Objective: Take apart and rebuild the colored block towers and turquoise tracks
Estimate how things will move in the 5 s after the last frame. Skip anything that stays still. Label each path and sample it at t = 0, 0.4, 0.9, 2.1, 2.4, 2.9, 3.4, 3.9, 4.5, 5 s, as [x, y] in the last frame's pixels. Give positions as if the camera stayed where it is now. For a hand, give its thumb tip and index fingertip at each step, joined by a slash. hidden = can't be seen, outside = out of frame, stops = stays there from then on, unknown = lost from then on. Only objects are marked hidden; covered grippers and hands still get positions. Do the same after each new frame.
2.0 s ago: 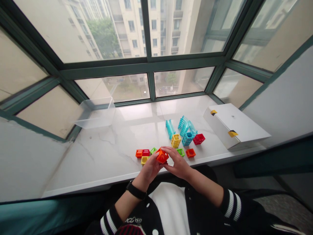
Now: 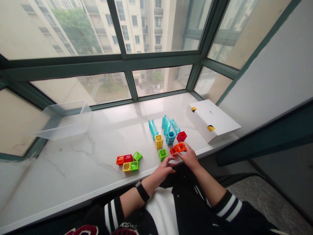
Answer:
orange cube block: [180, 148] [176, 149] [176, 149] [174, 150] [174, 150] [173, 150] [171, 152] stops
left hand: [174, 171]/[175, 159] [174, 171]/[174, 160] [176, 169]/[177, 159] [119, 168]/[119, 162] [119, 168]/[119, 161] [117, 169]/[116, 163] [115, 168]/[114, 164] [121, 164]/[120, 157] [135, 155]/[134, 150] [134, 156]/[136, 157]
right hand: [176, 152]/[180, 142] [173, 153]/[175, 144] [173, 153]/[175, 144] [172, 153]/[176, 144] [172, 152]/[176, 143] [172, 153]/[178, 140] [177, 153]/[182, 141] [170, 151]/[168, 143] [140, 177]/[136, 169] [140, 175]/[140, 171]

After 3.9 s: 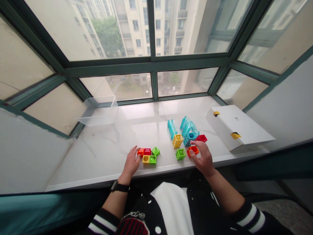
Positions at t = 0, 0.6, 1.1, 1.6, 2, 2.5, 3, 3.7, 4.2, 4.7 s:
green cube block: [153, 159] [153, 159] [154, 162] [164, 151] [166, 153] [166, 155] [165, 153] [173, 155] [176, 153] [182, 151]
left hand: [141, 155]/[141, 149] [153, 149]/[153, 145] [153, 150]/[154, 151] [153, 149]/[154, 146] [164, 160]/[162, 147] [166, 161]/[163, 150] [165, 157]/[163, 149] [172, 161]/[173, 149] [174, 161]/[173, 149] [180, 158]/[178, 148]
right hand: [191, 150]/[190, 142] [157, 170]/[154, 162] [157, 168]/[157, 164] [169, 156]/[168, 153] [171, 158]/[169, 155] [172, 159]/[168, 153] [173, 158]/[168, 152] [173, 159]/[173, 149] [179, 156]/[176, 147] [186, 154]/[184, 145]

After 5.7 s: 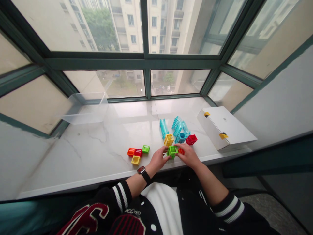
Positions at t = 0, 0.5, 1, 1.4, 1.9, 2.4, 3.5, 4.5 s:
left hand: [171, 158]/[170, 150] [170, 157]/[171, 149] [171, 157]/[170, 150] [170, 158]/[171, 149] [170, 158]/[170, 150] [137, 154]/[138, 152] [130, 158]/[131, 155] [138, 162]/[137, 155]

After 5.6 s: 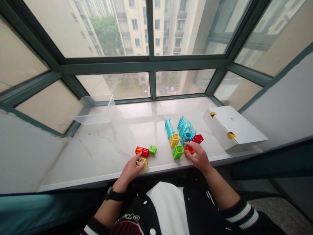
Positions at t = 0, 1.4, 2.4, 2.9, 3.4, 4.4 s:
yellow cube block: [142, 163] [167, 157] [175, 144] [184, 133] [180, 133] [176, 135]
left hand: [144, 163]/[143, 154] [163, 157]/[164, 151] [173, 152]/[172, 142] [174, 142]/[172, 131] [173, 143]/[173, 132] [173, 143]/[175, 135]
right hand: [187, 150]/[185, 144] [170, 159]/[165, 150] [178, 150]/[176, 137] [186, 138]/[186, 127] [182, 137]/[180, 128] [179, 138]/[176, 130]

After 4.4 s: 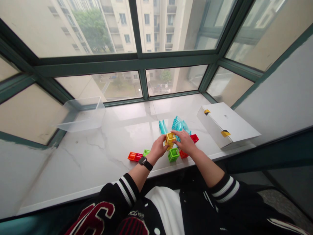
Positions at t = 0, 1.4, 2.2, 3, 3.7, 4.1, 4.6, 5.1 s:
orange cube block: [132, 157] [132, 157] [132, 157] [134, 158] [139, 163] [132, 163] [136, 160] [149, 161]
red cube block: [139, 157] [139, 157] [139, 157] [139, 157] [146, 162] stops
left hand: [168, 146]/[169, 137] [170, 143]/[169, 137] [127, 156]/[125, 151] [133, 162]/[138, 154] [138, 165]/[141, 158] [133, 165]/[133, 159] [137, 164]/[133, 159] [149, 167]/[145, 157]
right hand: [174, 140]/[170, 132] [174, 141]/[170, 132] [174, 141]/[171, 132] [168, 151]/[163, 143] [149, 172]/[144, 164] [149, 174]/[144, 165] [145, 168]/[142, 153] [152, 165]/[149, 153]

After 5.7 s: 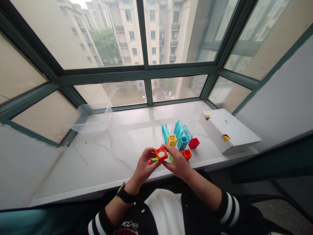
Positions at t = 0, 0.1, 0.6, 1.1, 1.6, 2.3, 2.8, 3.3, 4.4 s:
orange cube block: [161, 154] [166, 152] [195, 147] [193, 150] [189, 151] stops
left hand: [161, 161]/[156, 152] [166, 159]/[160, 150] [193, 167]/[189, 144] [194, 173]/[189, 157] [193, 165]/[191, 159] [193, 168]/[191, 160] [192, 170]/[189, 160] [192, 170]/[189, 160] [151, 159]/[152, 160]
right hand: [163, 160]/[162, 145] [166, 158]/[167, 142] [193, 155]/[198, 140] [190, 156]/[194, 144] [187, 157]/[190, 145] stops

